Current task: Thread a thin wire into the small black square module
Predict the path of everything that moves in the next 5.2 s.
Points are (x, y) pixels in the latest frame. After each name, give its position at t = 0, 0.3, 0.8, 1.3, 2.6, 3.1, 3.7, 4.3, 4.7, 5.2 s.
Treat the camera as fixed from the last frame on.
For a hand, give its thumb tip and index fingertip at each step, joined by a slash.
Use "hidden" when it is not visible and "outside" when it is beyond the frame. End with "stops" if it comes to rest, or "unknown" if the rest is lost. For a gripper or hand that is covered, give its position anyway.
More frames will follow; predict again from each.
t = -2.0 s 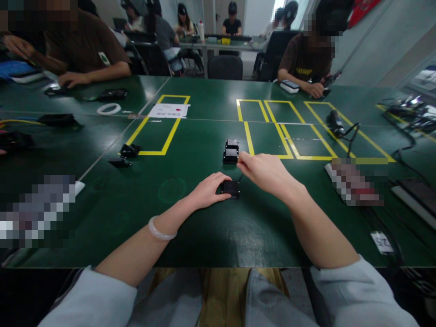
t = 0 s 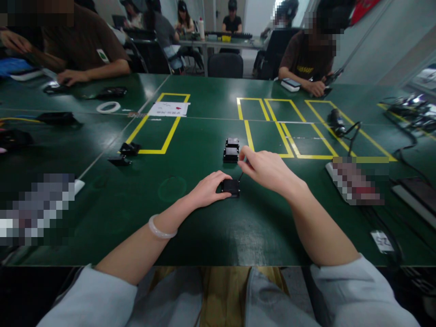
right hand: (241, 162)/(241, 160) (244, 161)/(242, 159) (245, 160)/(243, 157) (242, 157)/(244, 160) (248, 156)/(248, 159) (249, 156)/(250, 159) (249, 159)/(247, 158) (244, 160)/(247, 161) stops

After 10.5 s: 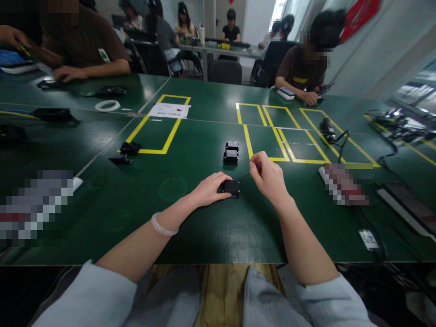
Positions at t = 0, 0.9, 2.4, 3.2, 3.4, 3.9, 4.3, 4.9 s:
small thin screwdriver: (251, 174) (242, 177) (236, 176) (231, 179) stops
right hand: (252, 164)/(251, 164) (238, 170)/(237, 170) (230, 171)/(234, 173) (227, 170)/(229, 173) (228, 170)/(232, 174) (230, 173)/(231, 176) (233, 171)/(231, 171) (231, 173)/(231, 175)

